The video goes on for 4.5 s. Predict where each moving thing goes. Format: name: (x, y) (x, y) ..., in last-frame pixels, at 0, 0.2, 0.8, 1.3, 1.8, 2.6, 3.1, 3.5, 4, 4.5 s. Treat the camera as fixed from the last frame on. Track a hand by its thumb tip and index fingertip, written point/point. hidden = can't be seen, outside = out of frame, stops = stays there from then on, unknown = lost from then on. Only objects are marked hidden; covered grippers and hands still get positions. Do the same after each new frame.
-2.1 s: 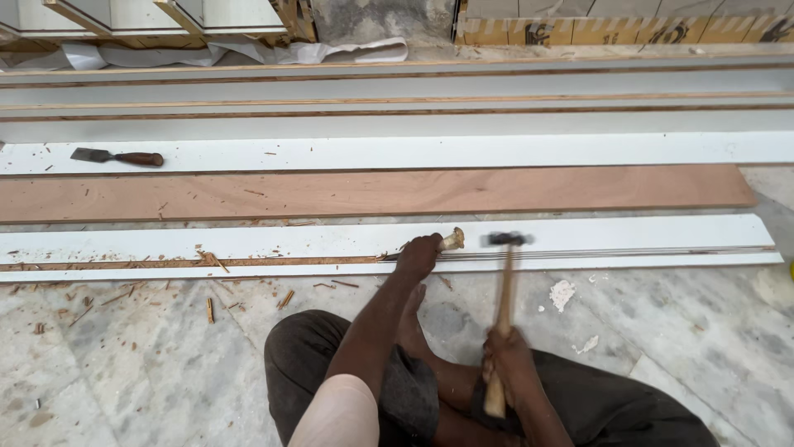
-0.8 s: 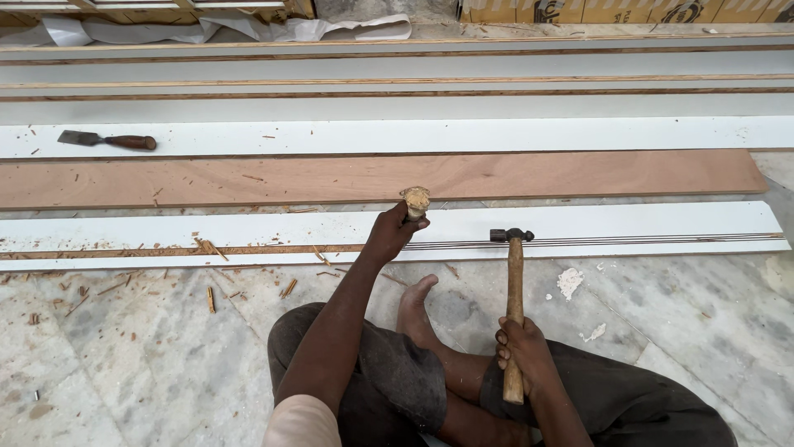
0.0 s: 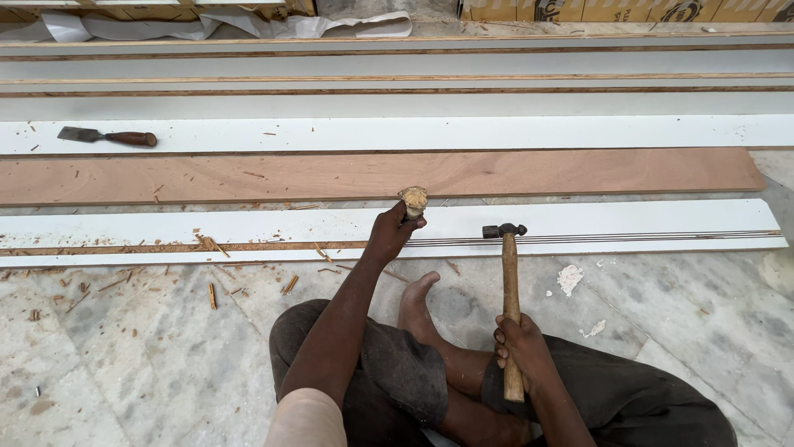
ball-peen hammer with wooden handle: (511, 288) (511, 289) (507, 257) (495, 251) (477, 267) (573, 268) (528, 279) (531, 275) (540, 267) (510, 288)
chisel with pale mushroomed handle: (409, 215) (409, 216) (410, 221) (411, 223) (418, 224) (425, 222) (412, 208) (420, 215) (443, 224) (441, 241)
left hand: (424, 220)/(418, 216) (424, 221)/(417, 216) (424, 224)/(418, 218) (427, 228)/(420, 222) (429, 235)/(422, 223) (422, 222)/(423, 218) (425, 211)/(419, 203) (431, 220)/(425, 208) (450, 230)/(441, 224) (442, 240)/(441, 239)
right hand: (497, 315)/(502, 323) (497, 316)/(501, 323) (496, 304)/(502, 309) (494, 302)/(504, 296) (481, 314)/(491, 313) (549, 304)/(550, 307) (516, 314)/(516, 321) (517, 310)/(518, 316) (520, 310)/(521, 309) (504, 325)/(505, 328)

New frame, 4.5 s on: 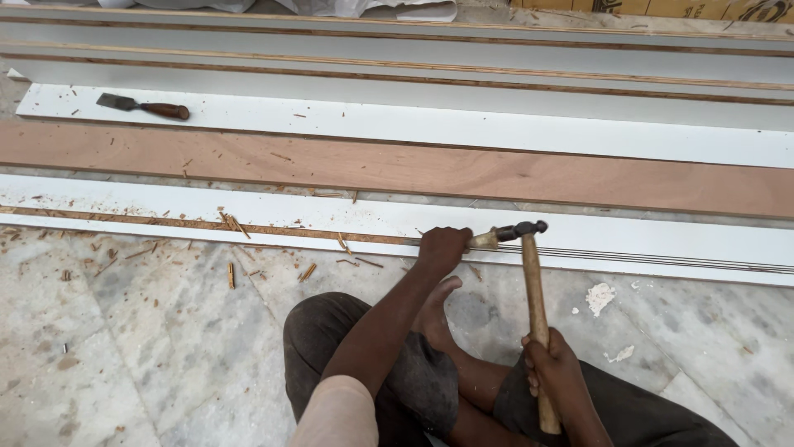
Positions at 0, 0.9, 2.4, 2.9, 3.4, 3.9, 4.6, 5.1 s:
ball-peen hammer with wooden handle: (536, 303) (517, 303) (546, 307) (544, 306) (540, 282) (613, 258) (600, 281) (629, 272)
chisel with pale mushroomed handle: (466, 243) (448, 238) (470, 221) (472, 222) (475, 224) (478, 229) (476, 225) (482, 221)
left hand: (468, 243)/(466, 241) (445, 239)/(443, 239) (481, 227)/(482, 214) (484, 227)/(483, 215) (485, 229)/(485, 218) (490, 237)/(482, 224) stops
right hand: (525, 341)/(525, 344) (507, 341)/(512, 345) (529, 330)/(530, 337) (525, 334)/(529, 341) (530, 328)/(541, 329) (561, 328)/(568, 330) (584, 329)/(585, 329) (603, 319)/(608, 321)

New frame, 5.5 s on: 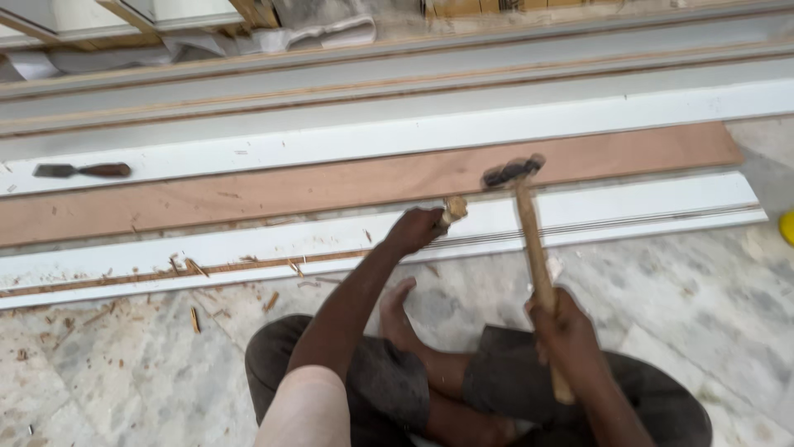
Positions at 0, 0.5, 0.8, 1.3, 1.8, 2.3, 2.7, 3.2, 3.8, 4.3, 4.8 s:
ball-peen hammer with wooden handle: (537, 261) (562, 254) (518, 284) (544, 265) (550, 265) (489, 280) (487, 290) (493, 278) (522, 277) (531, 278) (527, 282)
chisel with pale mushroomed handle: (440, 221) (450, 222) (451, 224) (449, 226) (430, 224) (430, 231) (427, 234) (421, 233) (391, 239) (417, 220) (404, 224)
left hand: (445, 229)/(439, 221) (451, 235)/(447, 226) (451, 238)/(447, 228) (447, 238)/(444, 230) (434, 234)/(431, 224) (433, 238)/(434, 225) (429, 240)/(430, 226) (421, 241)/(423, 228) (394, 240)/(394, 230) (428, 227)/(426, 214) (413, 228)/(412, 220)
right hand: (533, 307)/(533, 308) (551, 300)/(553, 300) (507, 323)/(514, 325) (531, 311)/(533, 307) (534, 304)/(534, 300) (490, 317)/(495, 317) (486, 316)/(491, 317) (487, 314)/(490, 314) (504, 316)/(507, 314) stops

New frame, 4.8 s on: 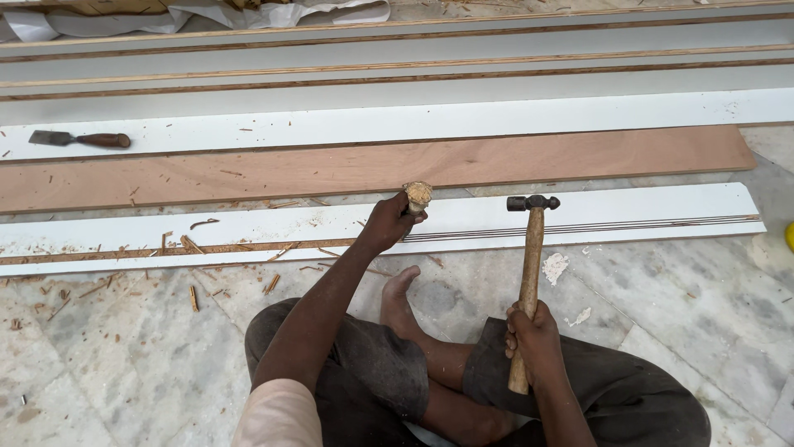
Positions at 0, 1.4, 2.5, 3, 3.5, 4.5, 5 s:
ball-peen hammer with wooden handle: (530, 276) (538, 246) (504, 273) (499, 285) (525, 270) (530, 255) (510, 267)
chisel with pale mushroomed handle: (411, 211) (430, 216) (443, 224) (407, 238) (421, 209) (421, 214) (429, 215)
left hand: (419, 216)/(419, 207) (438, 222)/(431, 210) (445, 230)/(448, 219) (405, 231)/(413, 223) (428, 222)/(425, 206) (426, 227)/(424, 213) (432, 225)/(432, 210)
right hand: (509, 310)/(513, 309) (528, 290)/(530, 287) (493, 307)/(496, 310) (489, 307)/(490, 312) (505, 302)/(510, 304) (510, 302)/(513, 299) (492, 308)/(494, 306)

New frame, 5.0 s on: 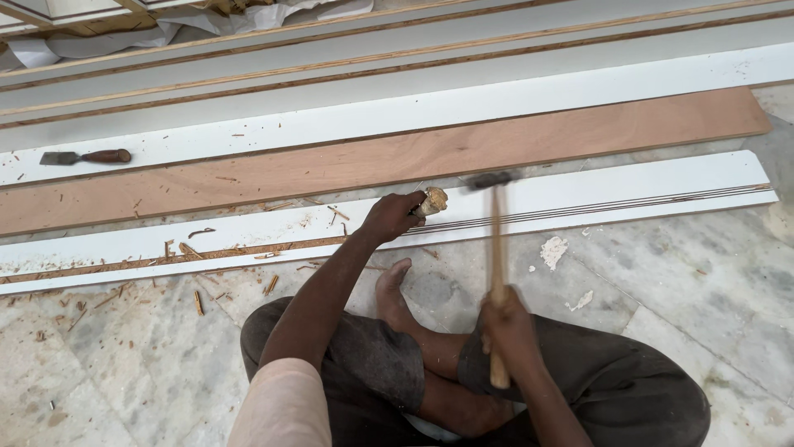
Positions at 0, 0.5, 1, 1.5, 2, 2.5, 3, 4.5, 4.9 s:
ball-peen hammer with wooden handle: (499, 261) (541, 247) (458, 270) (515, 250) (539, 233) (543, 267) (492, 284) (510, 285) (507, 286)
chisel with pale mushroomed handle: (418, 211) (406, 212) (379, 225) (419, 207) (424, 213) (433, 222) (422, 227) (430, 200) (433, 199)
left hand: (422, 221)/(422, 205) (411, 223)/(409, 208) (383, 229)/(382, 216) (423, 216)/(420, 201) (428, 221)/(427, 203) (431, 224)/(434, 214) (419, 231)/(426, 223) (447, 203)/(441, 199) (449, 202)/(441, 197)
right hand: (482, 303)/(485, 301) (516, 290)/(519, 287) (450, 305)/(454, 306) (497, 290)/(501, 291) (512, 284)/(516, 277) (506, 321)/(513, 313) (482, 337)/(486, 327) (491, 320)/(496, 318) (489, 323)/(493, 321)

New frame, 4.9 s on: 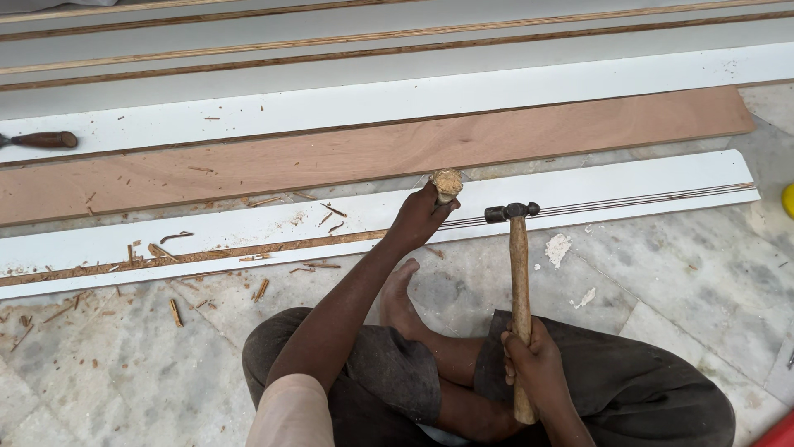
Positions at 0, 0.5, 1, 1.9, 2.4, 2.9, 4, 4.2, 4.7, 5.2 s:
ball-peen hammer with wooden handle: (520, 293) (524, 281) (530, 261) (613, 220) (553, 261) (537, 265) (558, 262) (539, 266) (555, 254) (569, 258)
chisel with pale mushroomed handle: (438, 201) (442, 205) (441, 205) (444, 196) (458, 200) (461, 192) (460, 199) (456, 205) (424, 203) (448, 196)
left hand: (457, 205)/(446, 198) (454, 209)/(443, 198) (451, 212)/(446, 198) (452, 206)/(447, 182) (464, 209)/(461, 180) (468, 211)/(466, 179) (461, 214)/(459, 190) (459, 216)/(457, 192) (425, 219)/(424, 198) (463, 204)/(456, 184)
right hand: (504, 333)/(506, 330) (512, 329)/(517, 326) (532, 311)/(547, 306) (567, 286)/(575, 283) (542, 300)/(548, 298) (522, 310)/(525, 309) (529, 300)/(532, 299) (526, 300)/(527, 300) (537, 298)/(536, 299) (542, 292)/(545, 292)

